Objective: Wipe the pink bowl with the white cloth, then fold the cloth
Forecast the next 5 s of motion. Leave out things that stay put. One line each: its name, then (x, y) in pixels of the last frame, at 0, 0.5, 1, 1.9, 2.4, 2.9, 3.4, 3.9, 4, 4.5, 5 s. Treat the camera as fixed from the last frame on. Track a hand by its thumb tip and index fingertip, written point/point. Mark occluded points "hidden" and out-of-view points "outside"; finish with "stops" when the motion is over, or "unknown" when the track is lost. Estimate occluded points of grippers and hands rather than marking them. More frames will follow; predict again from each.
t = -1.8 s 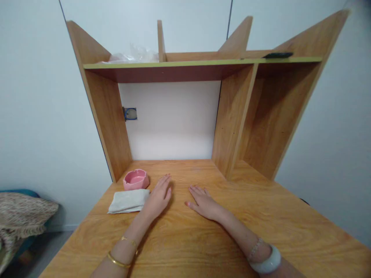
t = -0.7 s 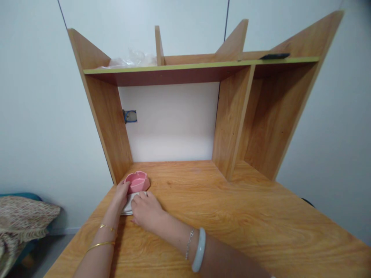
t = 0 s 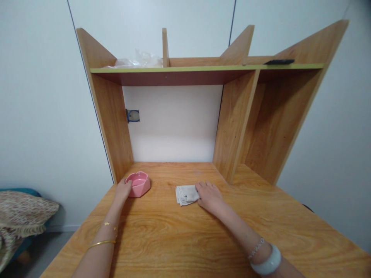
pink faceted bowl: (143, 183) (147, 183) (156, 181) (172, 195) (175, 196) (175, 197) (175, 195) (181, 198) (181, 199) (185, 184) (183, 186)
white cloth: (188, 195) (188, 194) (187, 194) (201, 177) (220, 176) (181, 188) (185, 194) (191, 193) (190, 196) (193, 193) (192, 196)
right hand: (199, 195)/(195, 190) (193, 191)/(196, 194) (192, 192)/(193, 195) (212, 174)/(210, 175) (231, 164)/(229, 164) (187, 191)/(183, 187) (186, 196)/(190, 176) (189, 191)/(190, 172) (189, 193)/(188, 175) (191, 184)/(192, 179) (186, 188)/(191, 180)

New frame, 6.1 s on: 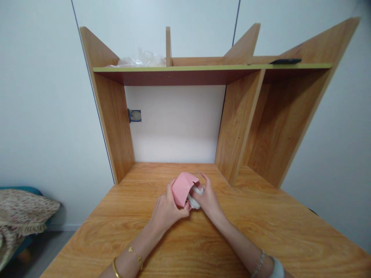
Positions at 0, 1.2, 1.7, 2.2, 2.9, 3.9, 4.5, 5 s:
pink faceted bowl: (185, 189) (186, 193) (183, 190) (186, 186) (185, 194) (184, 185) (183, 198) (188, 182)
white cloth: (195, 198) (199, 189) (195, 197) (194, 198) (197, 192) (194, 201) (196, 195) (198, 195)
right hand: (189, 189)/(200, 174) (193, 188)/(202, 168) (192, 188)/(195, 175) (187, 188)/(192, 180) (193, 190)/(200, 169) (185, 191)/(188, 181) (192, 193)/(194, 172) (196, 185)/(200, 174)

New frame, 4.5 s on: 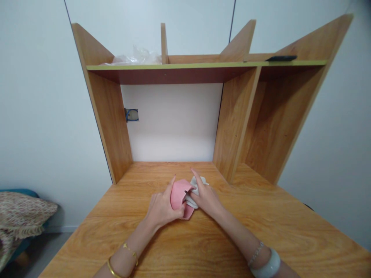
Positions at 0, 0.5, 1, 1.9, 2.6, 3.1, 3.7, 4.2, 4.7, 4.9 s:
pink faceted bowl: (181, 197) (187, 180) (183, 185) (181, 191) (181, 194) (182, 185) (181, 182) (185, 189) (181, 191) (185, 181)
white cloth: (194, 193) (196, 194) (193, 203) (192, 194) (192, 197) (194, 194) (191, 197) (197, 195) stops
left hand: (183, 206)/(174, 178) (189, 203)/(170, 174) (185, 202)/(174, 176) (182, 201)/(174, 177) (180, 205)/(178, 176) (186, 198)/(170, 173) (187, 198)/(171, 178) (190, 206)/(179, 180) (183, 200)/(172, 176) (189, 203)/(174, 176)
right hand: (191, 191)/(192, 170) (194, 184)/(198, 172) (185, 191)/(189, 177) (190, 193)/(196, 172) (191, 190)/(192, 168) (195, 186)/(199, 169) (184, 190)/(192, 177) (194, 185)/(201, 168) (193, 188)/(197, 168) (195, 185)/(197, 171)

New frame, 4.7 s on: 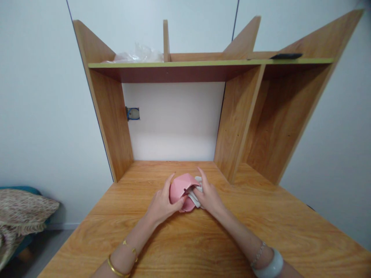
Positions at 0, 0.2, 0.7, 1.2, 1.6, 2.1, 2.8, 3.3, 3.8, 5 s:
pink faceted bowl: (182, 190) (186, 180) (186, 190) (182, 189) (182, 182) (178, 188) (171, 179) (172, 177) (197, 177) (216, 181)
white cloth: (195, 194) (196, 195) (198, 199) (195, 198) (193, 198) (192, 189) (195, 192) (177, 205) (177, 205) (180, 203)
left hand: (183, 199)/(173, 175) (190, 202)/(174, 175) (186, 207)/(177, 176) (182, 200)/(171, 173) (187, 197)/(171, 172) (180, 194)/(173, 177) (163, 178)/(164, 182) (170, 180)/(163, 174) (178, 189)/(173, 176) (176, 199)/(178, 194)

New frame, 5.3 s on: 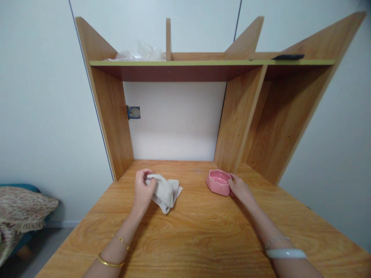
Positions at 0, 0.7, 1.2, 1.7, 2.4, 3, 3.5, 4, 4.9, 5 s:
white cloth: (165, 192) (153, 191) (167, 187) (171, 205) (179, 202) (180, 202) (179, 202) (181, 203) (200, 201) (202, 201)
left hand: (153, 179)/(153, 174) (138, 173)/(134, 167) (152, 172)/(148, 158) (152, 174)/(149, 163) (149, 185)/(150, 175) (161, 204)/(167, 198) (155, 201)/(162, 200) (166, 204)/(176, 205) (177, 207)/(190, 199) (180, 209)/(194, 201)
right hand: (230, 179)/(226, 175) (202, 184)/(198, 181) (190, 195)/(183, 183) (186, 212)/(185, 207) (201, 194)/(199, 189) (195, 201)/(194, 201) (193, 206)/(194, 206) (205, 199)/(202, 196) (212, 177)/(215, 181) (207, 177)/(211, 180)

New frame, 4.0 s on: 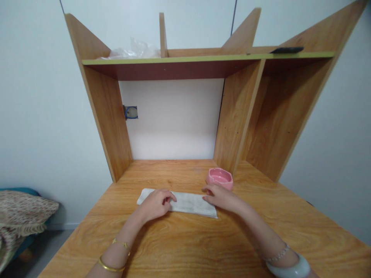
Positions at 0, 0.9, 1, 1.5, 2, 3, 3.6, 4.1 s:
white cloth: (180, 202) (200, 201) (201, 200) (182, 204) (176, 206) (224, 203) (233, 201) (233, 201)
left hand: (166, 204)/(176, 205) (176, 206)/(189, 198) (180, 208)/(194, 201) (163, 181)/(166, 189) (162, 185)/(158, 197) (169, 188)/(163, 204) (167, 193)/(170, 201) (175, 203)/(174, 189)
right hand: (205, 198)/(202, 195) (211, 176)/(215, 179) (206, 175)/(211, 178) (177, 184)/(182, 181) (169, 191)/(166, 189) (238, 203)/(237, 194) (237, 187)/(237, 180) (185, 213)/(186, 192)

